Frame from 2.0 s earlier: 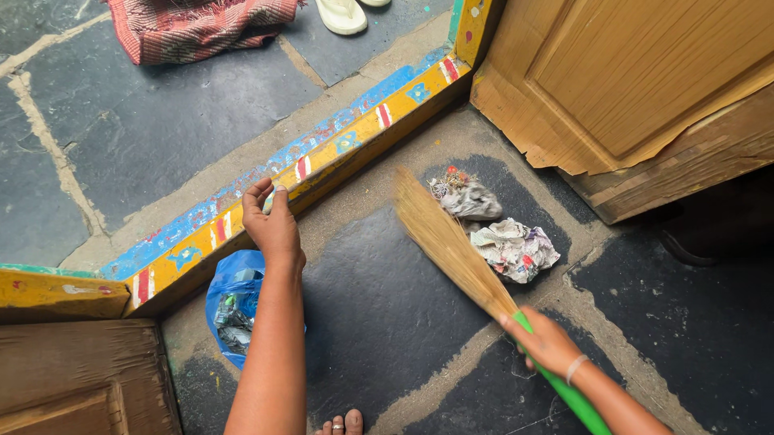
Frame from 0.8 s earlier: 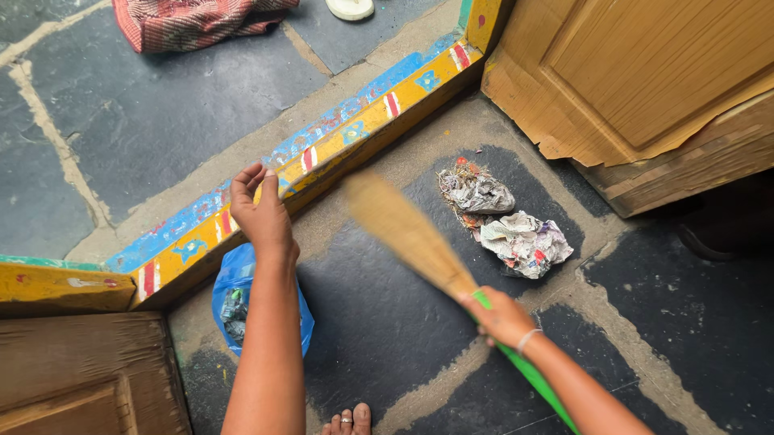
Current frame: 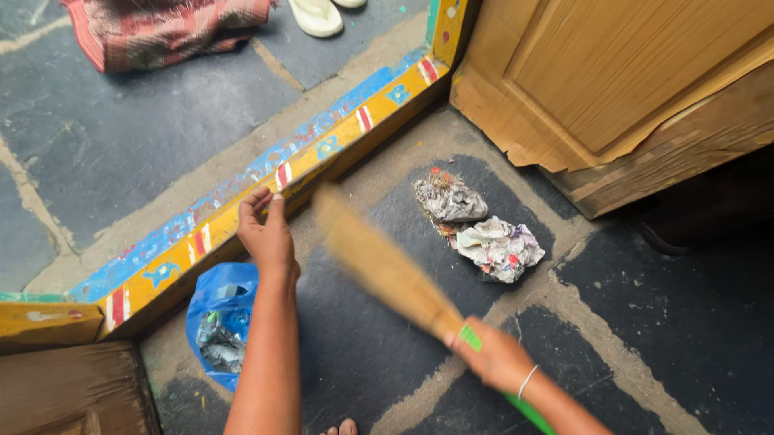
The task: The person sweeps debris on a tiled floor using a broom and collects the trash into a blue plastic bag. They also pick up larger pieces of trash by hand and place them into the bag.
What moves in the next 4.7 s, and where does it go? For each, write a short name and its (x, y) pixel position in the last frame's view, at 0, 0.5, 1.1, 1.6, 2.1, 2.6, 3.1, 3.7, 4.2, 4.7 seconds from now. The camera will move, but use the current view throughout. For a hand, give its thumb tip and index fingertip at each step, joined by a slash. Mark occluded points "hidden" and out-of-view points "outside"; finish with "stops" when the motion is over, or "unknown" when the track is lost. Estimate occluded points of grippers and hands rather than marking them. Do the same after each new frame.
grass broom with green handle: (438, 314) (467, 257) (370, 202) (359, 209) (387, 277) (397, 261) (395, 214) (430, 211) (429, 248) (424, 236)
large crumpled white printed paper: (499, 249) (499, 249) (499, 249) (499, 249) (527, 267) (549, 294) stops
small crumpled grey paper: (455, 202) (455, 202) (455, 202) (455, 202) (490, 223) (505, 268) stops
left hand: (277, 195)/(269, 190) (359, 207)/(341, 191) (372, 247)/(343, 226) (362, 239)/(337, 233) (383, 306)/(358, 294) (392, 291)/(365, 277) (394, 249)/(367, 240) (422, 247)/(402, 228) (415, 283)/(391, 258) (417, 275)/(389, 257)
right hand: (450, 339)/(464, 329) (476, 270)/(471, 290) (577, 274)/(593, 270) (574, 286)/(592, 292) (575, 288)/(594, 292) (575, 292)/(595, 292) (575, 295)/(595, 292) (573, 294)/(597, 287) (577, 287)/(601, 285) (577, 288)/(600, 287)

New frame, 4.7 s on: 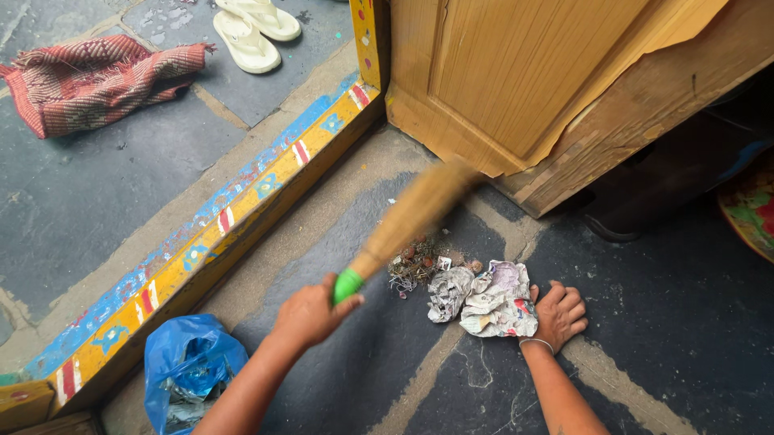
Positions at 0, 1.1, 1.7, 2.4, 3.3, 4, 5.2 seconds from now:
grass broom with green handle: (365, 263) (340, 300) (340, 300) (340, 279) (333, 279) (261, 229) (607, 267)
left hand: (360, 305)/(335, 289) (498, 340)/(449, 281) (416, 318)/(413, 287) (340, 310)/(323, 282) (337, 310)/(319, 274) (278, 244)/(245, 213) (579, 279)/(573, 270)
right hand: (534, 290)/(555, 285) (459, 295)/(464, 277) (426, 306)/(416, 271) (502, 301)/(499, 272) (512, 304)/(513, 275) (503, 312)/(503, 280) (603, 344)/(629, 300)

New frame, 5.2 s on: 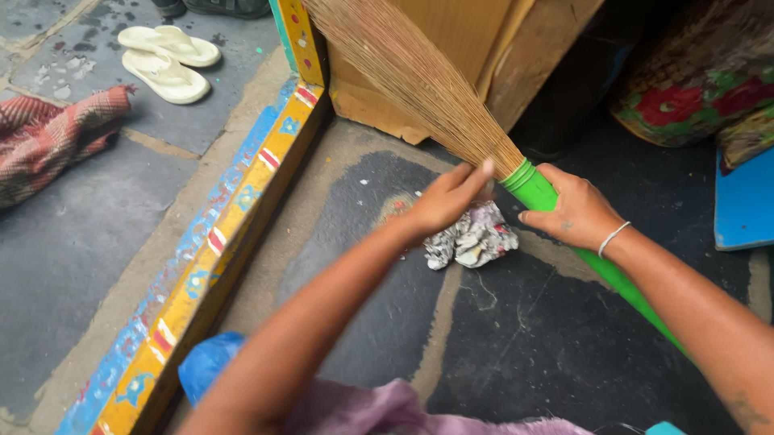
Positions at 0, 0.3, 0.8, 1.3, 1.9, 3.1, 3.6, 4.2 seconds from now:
grass broom with green handle: (508, 163) (598, 230) (740, 263) (585, 282) (531, 292) (504, 209) (473, 187) (417, 180)
large crumpled white printed paper: (484, 236) (484, 236) (484, 236) (484, 236) (428, 250) stops
small crumpled grey paper: (441, 247) (441, 247) (441, 247) (441, 247) (390, 266) (371, 278) stops
left hand: (489, 169)/(486, 174) (357, 239)/(348, 218) (363, 268)/(354, 238) (365, 247)/(356, 224) (334, 245)/(323, 220) (218, 364)/(203, 332) (253, 298)/(239, 273) (204, 365)/(184, 338)
right hand: (524, 218)/(530, 181) (614, 280)/(623, 248) (717, 297)/(757, 307) (589, 328)/(611, 302) (539, 334)/(562, 303) (520, 230)/(529, 209) (478, 212)/(487, 203) (422, 205)/(432, 180)

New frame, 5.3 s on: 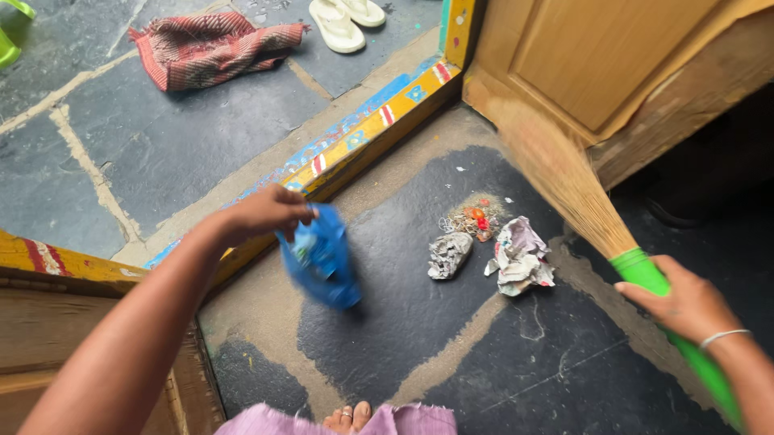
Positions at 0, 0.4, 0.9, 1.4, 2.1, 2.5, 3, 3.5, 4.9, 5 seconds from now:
grass broom with green handle: (617, 244) (482, 304) (425, 331) (470, 331) (578, 148) (502, 166) (502, 146) (483, 147) (419, 340) (395, 354)
blue plastic bag: (319, 256) (259, 135) (264, 169) (315, 135) (291, 115) (264, 127) (253, 139) (256, 171) (270, 172) (290, 166)
left hand: (313, 213)/(313, 221) (247, 71)/(261, 86) (267, 67)/(272, 73) (307, 62)/(308, 70) (272, 83)/(275, 88) (242, 95)/(245, 103) (235, 97)/(242, 104) (243, 112)/(249, 119) (258, 86)/(261, 89) (284, 82)/(284, 86)
right hand: (621, 290)/(647, 268) (494, 340)/(501, 309) (431, 357)/(451, 331) (473, 357)/(502, 342) (583, 162)/(602, 151) (499, 183)/(523, 168) (508, 173)/(533, 147) (496, 173)/(518, 154) (440, 362)/(439, 327) (407, 380)/(417, 347)

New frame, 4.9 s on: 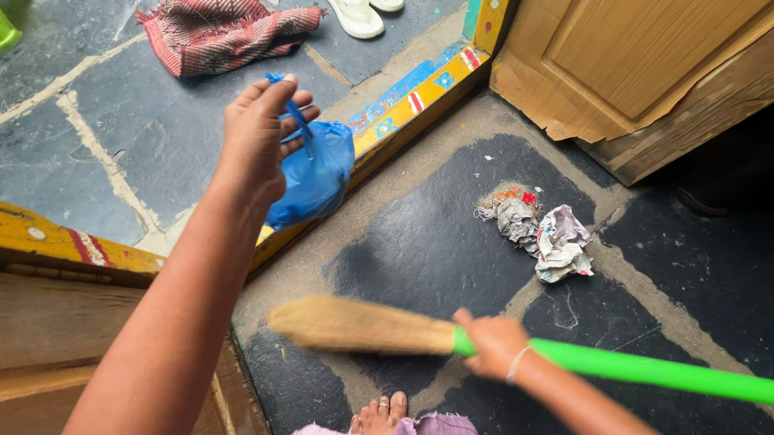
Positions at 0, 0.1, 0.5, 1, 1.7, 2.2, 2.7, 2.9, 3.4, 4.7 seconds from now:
grass broom with green handle: (445, 338) (421, 353) (452, 297) (458, 286) (482, 224) (463, 208) (474, 242) (468, 236) (632, 176) (696, 238)
blue plastic bag: (314, 173) (331, 167) (385, 150) (371, 143) (373, 195) (355, 189) (361, 195) stops
left hand: (291, 81)/(291, 84) (316, 76)/(313, 80) (373, 69)/(373, 72) (375, 59)/(372, 63) (357, 137)/(354, 141) (320, 144)/(313, 137) (350, 177)/(330, 127) (389, 232)/(404, 196) (443, 317)/(427, 236) (460, 322)/(428, 243)
right hand: (468, 361)/(464, 325) (434, 379)/(442, 345) (458, 318)/(480, 303) (456, 312)/(480, 309) (464, 240)/(480, 238) (448, 219)/(455, 228) (461, 245)/(465, 254) (456, 245)/(461, 252) (624, 225)/(659, 197) (704, 277)/(734, 255)

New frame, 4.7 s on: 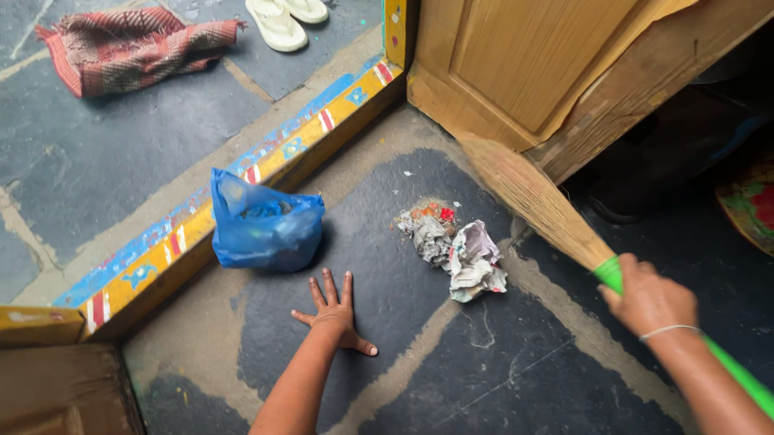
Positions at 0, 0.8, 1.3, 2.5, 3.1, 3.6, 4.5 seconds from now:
grass broom with green handle: (595, 254) (581, 272) (567, 242) (586, 247) outside (536, 364) (442, 402)
large crumpled white printed paper: (476, 261) (476, 261) (476, 261) (476, 261) (476, 261) (466, 299) (489, 246)
left hand: (376, 357)/(346, 273) (380, 359)/(347, 277) (380, 358)/(347, 277) (381, 364)/(348, 281) (312, 303)/(310, 268) (194, 353)/(201, 296) (223, 168)/(229, 160)
right hand: (603, 292)/(628, 269) (593, 313)/(603, 273) (570, 282)/(586, 242) (602, 285)/(612, 236) outside (541, 387)/(557, 357) (457, 426)/(464, 391)

